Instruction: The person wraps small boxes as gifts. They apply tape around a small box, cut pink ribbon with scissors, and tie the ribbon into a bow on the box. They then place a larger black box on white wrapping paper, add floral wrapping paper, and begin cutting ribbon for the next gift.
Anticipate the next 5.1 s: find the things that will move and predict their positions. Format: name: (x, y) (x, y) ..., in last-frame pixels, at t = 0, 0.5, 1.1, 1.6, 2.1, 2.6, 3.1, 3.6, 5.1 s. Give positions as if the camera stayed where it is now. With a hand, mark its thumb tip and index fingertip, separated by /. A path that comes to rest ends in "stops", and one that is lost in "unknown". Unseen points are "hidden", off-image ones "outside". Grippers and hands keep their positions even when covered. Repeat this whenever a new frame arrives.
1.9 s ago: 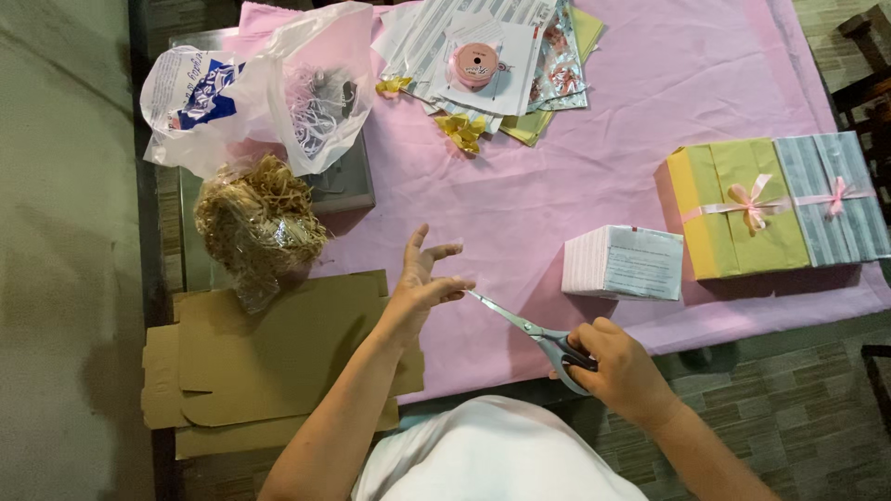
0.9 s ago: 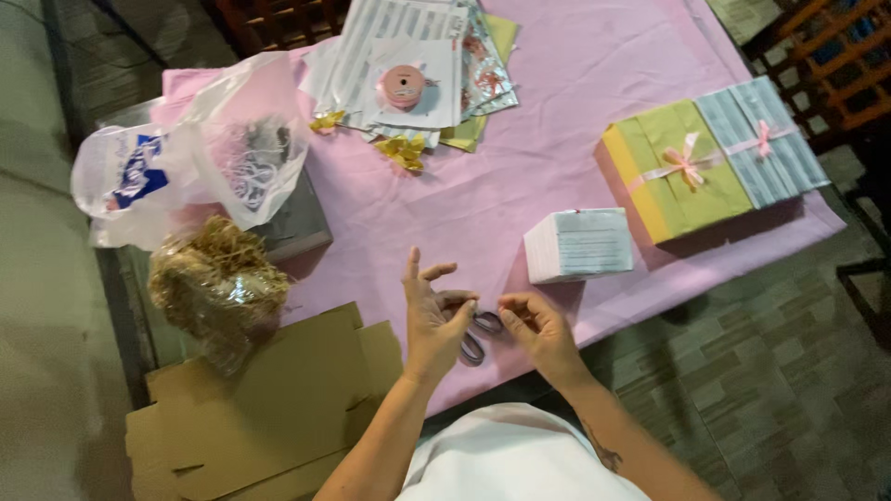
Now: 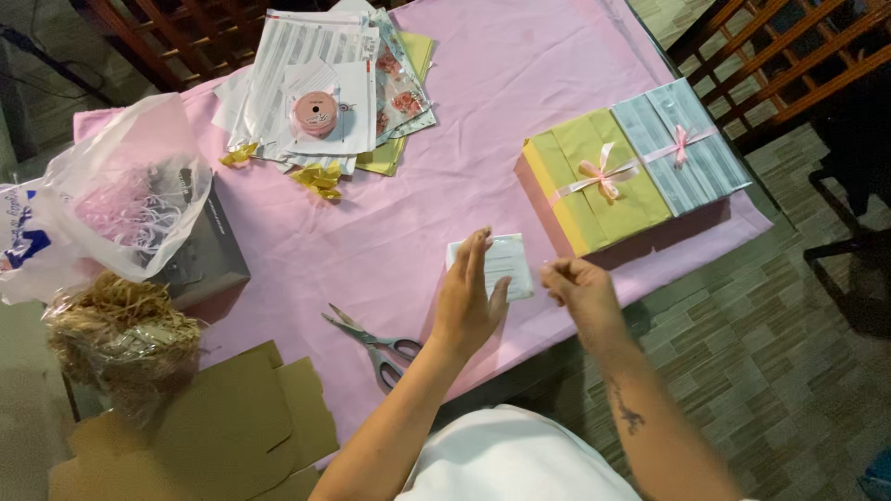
small white wrapped box with yellow stripe: (494, 269) (495, 266) (495, 264) (487, 270) (487, 270) (487, 270) (465, 279) (474, 279) (428, 274)
left hand: (507, 282)/(482, 229) (527, 280)/(487, 219) (527, 279)/(482, 215) (460, 271)/(404, 222) (437, 306)/(396, 257) (410, 303)/(371, 265) (429, 282)/(416, 267) (434, 281)/(421, 261) (360, 280)/(350, 271)
right hand: (543, 271)/(542, 273) (531, 263)/(536, 270) (536, 254)/(534, 265) (542, 264)/(544, 262) (450, 294)/(449, 288) (458, 276)/(460, 274) (427, 283)/(430, 274) (436, 285)/(457, 259) (475, 279)/(473, 263)

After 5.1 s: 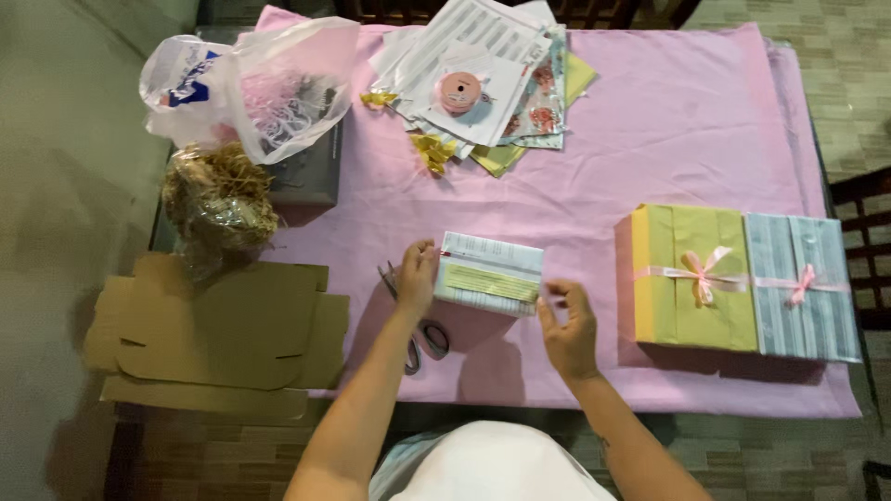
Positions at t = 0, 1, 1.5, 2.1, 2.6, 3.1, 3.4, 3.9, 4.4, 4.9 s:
small white wrapped box with yellow stripe: (489, 274) (496, 268) (529, 280) (534, 283) (518, 282) stops
pink ribbon spool: (459, 92) (459, 92) (459, 92) (459, 92) (459, 92) (459, 92) (459, 96) (436, 127) (394, 261) (407, 288)
left hand: (432, 249)/(426, 237) (466, 254)/(456, 236) (491, 254)/(487, 242) (522, 227)/(514, 238) (515, 214)/(514, 203) (361, 232)/(362, 223) (338, 231)/(341, 226) (355, 214)/(363, 209) (373, 226)/(389, 222) (349, 231)/(369, 234)
right hand: (539, 300)/(544, 284) (540, 266)/(538, 249) (565, 290)/(577, 268) (550, 316)/(581, 296) (551, 290)/(582, 272) (436, 127)/(459, 96) (433, 104)/(464, 61) (404, 132)/(436, 102) (358, 273)/(391, 224) (398, 274)/(405, 265)

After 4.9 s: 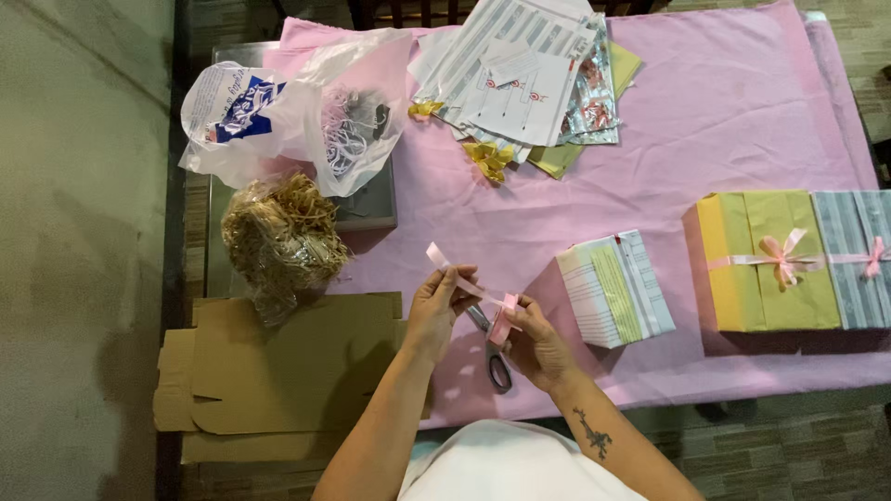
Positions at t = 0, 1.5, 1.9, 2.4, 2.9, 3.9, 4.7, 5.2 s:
pink ribbon spool: (504, 319) (608, 345) (683, 308) hidden hidden hidden hidden (708, 360)
left hand: (450, 270)/(470, 271) (346, 272)/(370, 289) (483, 281)/(480, 277) (578, 253)/(580, 222) (646, 215)/(644, 223) (574, 256)/(568, 258) (589, 328)/(583, 328) (554, 350)/(555, 352)
right hand: (512, 311)/(508, 298) (590, 372)/(570, 328) (675, 312)/(661, 299) (663, 228)/(663, 228) (657, 224)/(652, 226) (640, 264)/(639, 258) (667, 345)/(662, 339) (709, 370)/(701, 346)

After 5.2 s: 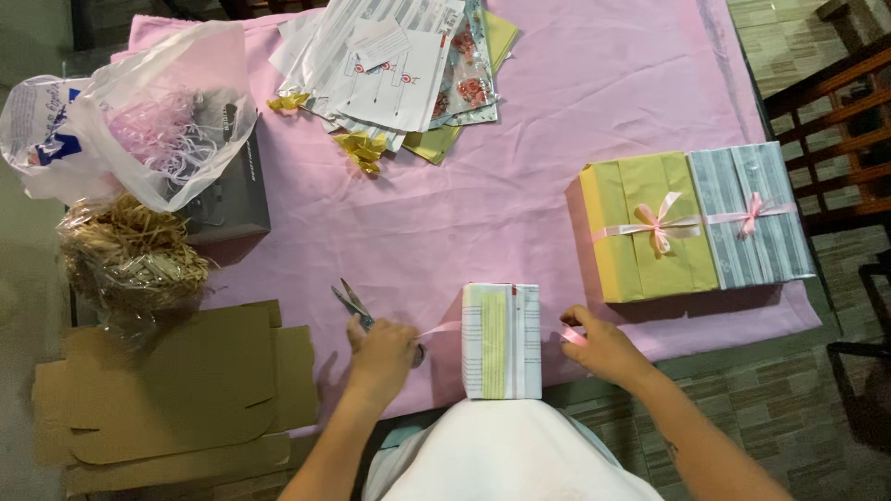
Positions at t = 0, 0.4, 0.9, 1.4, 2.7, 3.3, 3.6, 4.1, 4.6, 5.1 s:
gray-handled scissors: (365, 319) (365, 319) (365, 319) (365, 319) (365, 319) (377, 325) (385, 348) (540, 407) (484, 334) (480, 322)
pink ribbon spool: (574, 335) (616, 345) (654, 348) (614, 331) (546, 310) (524, 279) (521, 269) (517, 258) (497, 257) (487, 256)
left hand: (410, 343)/(413, 344) (397, 353)/(412, 334) (408, 354)/(418, 341) (514, 331)/(520, 324) (541, 348)/(541, 316) (499, 304)/(510, 282) (497, 295)/(505, 281) (495, 281)/(508, 260) (478, 282)/(485, 269) (470, 279)/(483, 267)
right hand: (564, 347)/(562, 323) (601, 357)/(608, 337) (648, 369)/(654, 347) (587, 362)/(590, 335) (543, 349)/(541, 319) (394, 362)/(401, 356) (391, 371)/(402, 365) (568, 459)/(520, 470) (517, 365)/(453, 394) (517, 351)/(458, 382)

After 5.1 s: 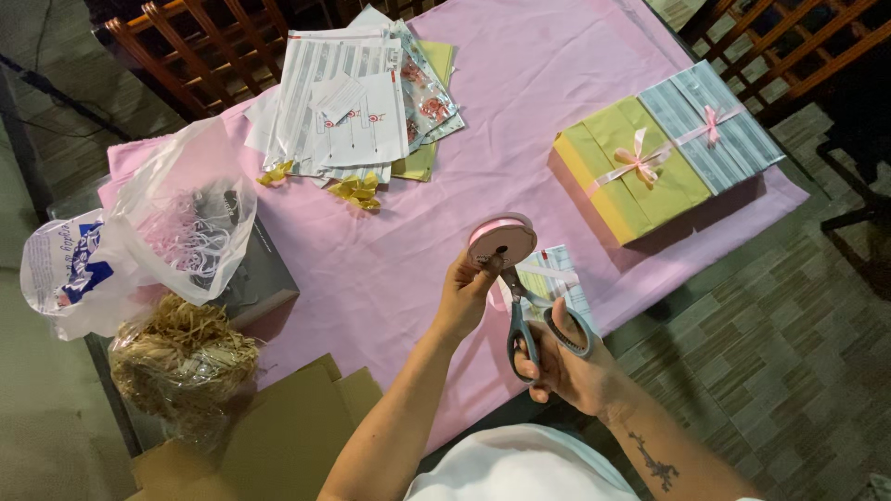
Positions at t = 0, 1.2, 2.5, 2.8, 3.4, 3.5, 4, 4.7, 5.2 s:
gray-handled scissors: (521, 294) (507, 294) (315, 226) stops
pink ribbon spool: (501, 241) (480, 239) (388, 244) (367, 162) stops
length of pink ribbon: hidden hidden (458, 326) (459, 326) (465, 322) (465, 323) (488, 317) (576, 305) (554, 295)
left hand: (498, 260)/(504, 247) (476, 260)/(484, 254) (400, 304)/(412, 295) (413, 306)/(430, 300) (423, 316)/(443, 305) (425, 313)/(443, 300) (430, 318)/(440, 293) (579, 297)/(593, 263) (550, 271)/(534, 297)
right hand: (568, 297)/(525, 347) (535, 304)/(513, 333) (386, 233)/(385, 226) (379, 176)/(391, 162) (593, 283)/(585, 291) (582, 283)/(574, 292) (571, 262)/(582, 252) (562, 299)/(550, 289) (570, 303)/(558, 295)

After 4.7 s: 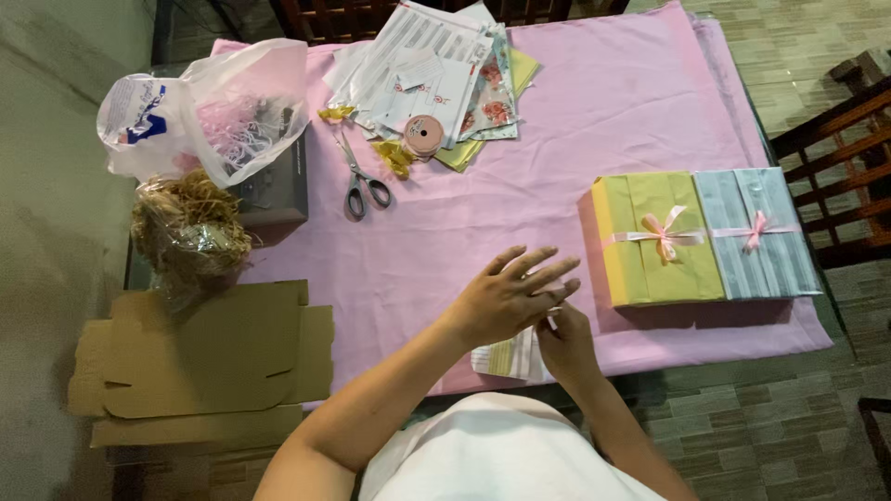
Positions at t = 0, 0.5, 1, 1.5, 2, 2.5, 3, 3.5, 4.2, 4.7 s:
length of pink ribbon: (546, 321) (531, 306) (525, 304) (523, 307) (525, 305) (517, 310) (533, 317) (530, 312) (521, 309) (523, 307)
left hand: (547, 310)/(571, 283) (535, 282)/(513, 301) (523, 298)/(514, 320) (511, 312)/(507, 319) (503, 293)/(494, 296) (468, 298)/(458, 303) (529, 337)/(521, 305) (520, 333)/(506, 292) (494, 299)/(486, 289) (515, 308)/(490, 294)
right hand: (539, 316)/(532, 302) (543, 320)/(534, 307) (522, 310)/(524, 303) (523, 314)/(527, 310) (546, 321)/(549, 320) (574, 327)/(579, 328) (565, 311)/(562, 317) (585, 312)/(581, 319) (561, 315)/(563, 320) (537, 317)/(542, 314)

